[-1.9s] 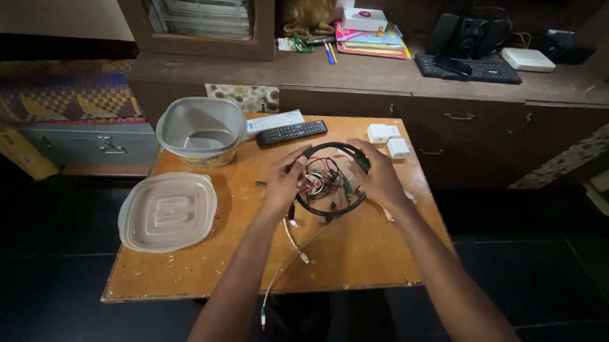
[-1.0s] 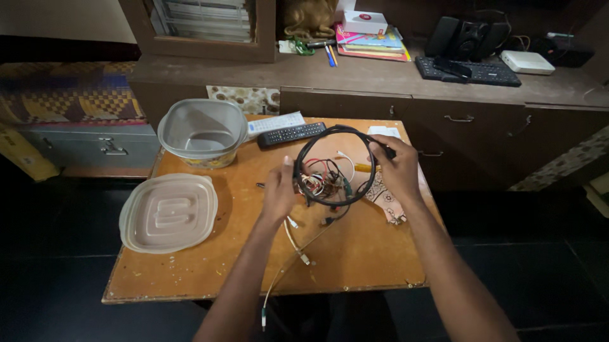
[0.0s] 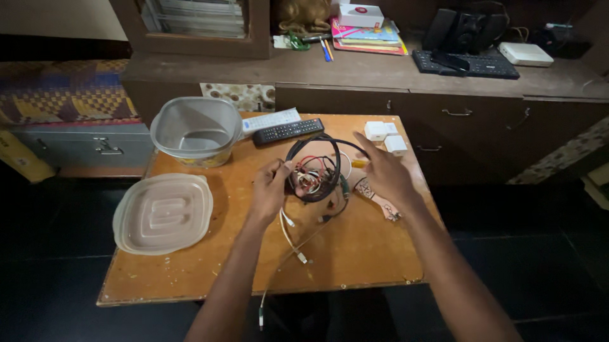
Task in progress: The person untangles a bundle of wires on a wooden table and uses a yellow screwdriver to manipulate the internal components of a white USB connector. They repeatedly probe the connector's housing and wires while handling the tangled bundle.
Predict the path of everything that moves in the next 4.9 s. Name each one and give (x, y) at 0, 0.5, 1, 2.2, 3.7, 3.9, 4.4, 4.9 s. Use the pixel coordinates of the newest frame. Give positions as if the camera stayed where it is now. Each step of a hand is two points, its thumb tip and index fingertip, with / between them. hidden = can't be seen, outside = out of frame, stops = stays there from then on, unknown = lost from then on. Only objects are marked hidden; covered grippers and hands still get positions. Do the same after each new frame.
coiled black cable: (315, 168) (325, 184) (321, 187) (322, 167) (314, 167) (309, 173) (329, 180) (315, 174)
left hand: (288, 161)/(295, 177) (296, 167)/(300, 183) (314, 161)/(315, 152) (296, 145)/(308, 152) (281, 153)/(287, 165) (276, 159)/(283, 171) (300, 175)/(311, 174) (297, 179)/(295, 166)
right hand: (368, 166)/(359, 132) (343, 158)/(345, 153) (344, 164)/(344, 156) (350, 157)/(344, 155) (330, 171)/(334, 150) (325, 179)/(333, 152) (350, 175)/(347, 169) (333, 189)/(338, 167)

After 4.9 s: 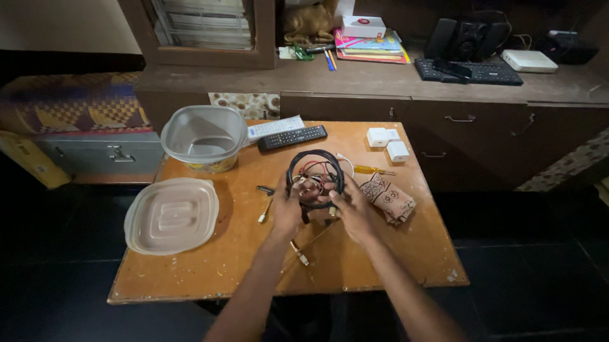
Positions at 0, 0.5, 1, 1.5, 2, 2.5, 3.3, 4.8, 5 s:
coiled black cable: (315, 179) (306, 184) (276, 191) (276, 188) (327, 152) (367, 129) (355, 140) (353, 146) (353, 146)
left hand: (297, 184)/(296, 171) (293, 203)/(277, 173) (266, 214)/(263, 202) (263, 205)/(259, 192) (314, 166)/(305, 142) (356, 172)/(355, 159) (368, 187)/(366, 174) (302, 203)/(293, 181) (300, 209)/(294, 188)
right hand: (331, 193)/(337, 172) (323, 205)/(329, 178) (291, 217)/(301, 188) (295, 211)/(306, 189) (352, 168)/(351, 156) (387, 142)/(382, 135) (370, 147)/(368, 142) (387, 189)/(382, 176) (371, 182)/(367, 172)

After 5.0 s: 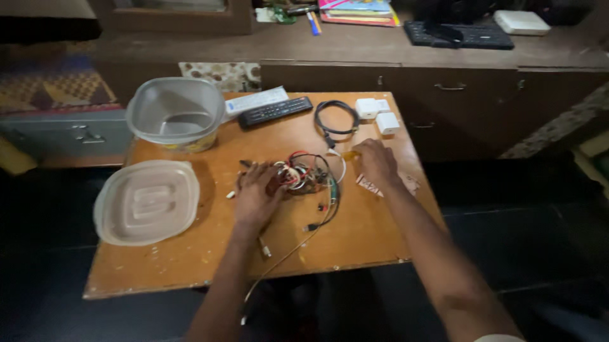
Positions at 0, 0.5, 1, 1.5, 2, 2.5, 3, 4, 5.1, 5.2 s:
yellow screwdriver: (350, 155) (350, 168) (352, 169) (396, 173) (388, 162) (391, 168) stops
left hand: (284, 189)/(276, 168) (266, 177)/(257, 167) (284, 197)/(283, 185) (282, 193)/(282, 178) (282, 189)/(283, 177) (276, 193)/(274, 180) (261, 188)/(261, 182) (261, 184)/(259, 176) (259, 182)/(259, 177) (256, 178)/(253, 174)
right hand: (358, 158)/(354, 148) (351, 174)/(354, 167) (355, 180)/(363, 165) (398, 182)/(397, 172) (392, 171)/(397, 167) (345, 175)/(340, 170) (339, 190)/(337, 185) (327, 175)/(328, 166) (355, 162)/(353, 158) (352, 162)/(348, 158)

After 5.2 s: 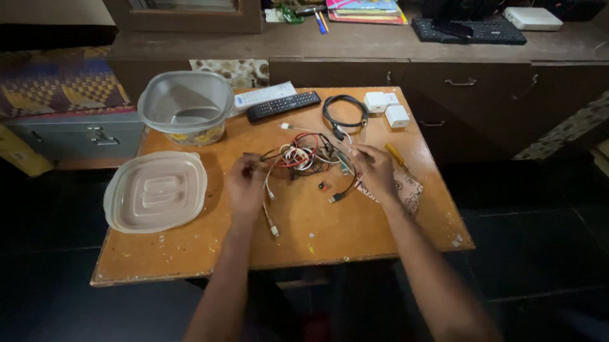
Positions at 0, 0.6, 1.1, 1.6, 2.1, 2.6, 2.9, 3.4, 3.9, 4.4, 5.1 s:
tangled bundle of wires: (306, 156) (307, 163) (303, 158) (319, 160) (321, 154) (312, 159) (311, 158) (318, 155) (310, 160) (307, 159) (314, 161)
left hand: (264, 167)/(261, 163) (275, 176)/(274, 166) (256, 167)/(253, 162) (335, 195)/(319, 140) (316, 160)/(306, 129) (299, 151)/(294, 134) (303, 147)/(293, 137) (325, 170)/(318, 146) (308, 168)/(303, 152) (304, 159)/(287, 140) (277, 156)/(280, 151)
right hand: (358, 152)/(354, 148) (349, 170)/(342, 158) (347, 161)/(349, 156) (354, 161)/(347, 154) (370, 149)/(366, 145) (355, 153)/(358, 136) (369, 147)/(371, 139) (362, 154)/(360, 146) (373, 148)/(372, 143) (373, 155)/(369, 145) (382, 144)/(380, 135)

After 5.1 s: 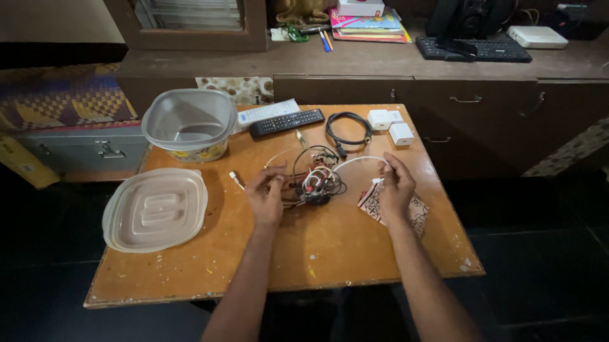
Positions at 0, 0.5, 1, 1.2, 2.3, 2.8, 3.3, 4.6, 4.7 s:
tangled bundle of wires: (317, 181) (316, 183) (324, 186) (324, 187) (330, 189) stops
left hand: (279, 177)/(283, 172) (251, 173)/(252, 167) (300, 191)/(302, 185) (304, 197)/(310, 191) (278, 181)/(276, 168) (304, 186)/(304, 175) (309, 189)/(310, 181) stops
right hand: (387, 165)/(385, 156) (385, 168)/(382, 165) (375, 175)/(369, 163) (373, 174)/(366, 163) (358, 175)/(364, 159) (366, 171)/(362, 163) (364, 179)/(365, 164) (373, 174)/(372, 163) (373, 175)/(372, 159)

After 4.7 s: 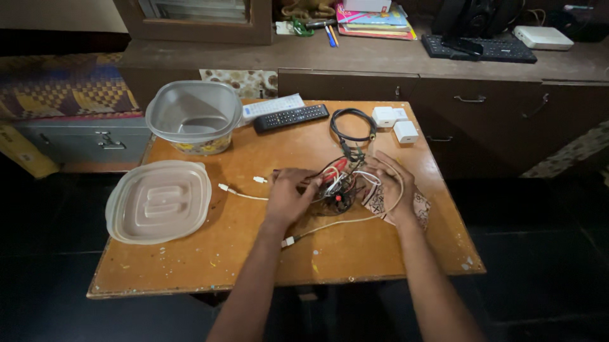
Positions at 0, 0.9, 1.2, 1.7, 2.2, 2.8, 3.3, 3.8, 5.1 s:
tangled bundle of wires: (336, 184) (339, 163) (327, 163) (328, 160) (316, 158) (326, 165) (320, 145) (327, 154) (324, 162)
left hand: (316, 181)/(314, 175) (332, 172)/(338, 152) (319, 162)/(323, 144) (327, 166)/(327, 151) (353, 191)/(367, 176) (323, 144)/(326, 137) (336, 166)/(334, 160) (336, 166)/(332, 162) (328, 154)/(324, 142)
right hand: (377, 170)/(376, 153) (380, 163)/(375, 154) (380, 162)/(375, 148) (373, 125)/(371, 126) (347, 133)/(346, 125) (329, 182)/(329, 158) (301, 176)/(292, 167) (365, 133)/(361, 122) (335, 156)/(335, 150)

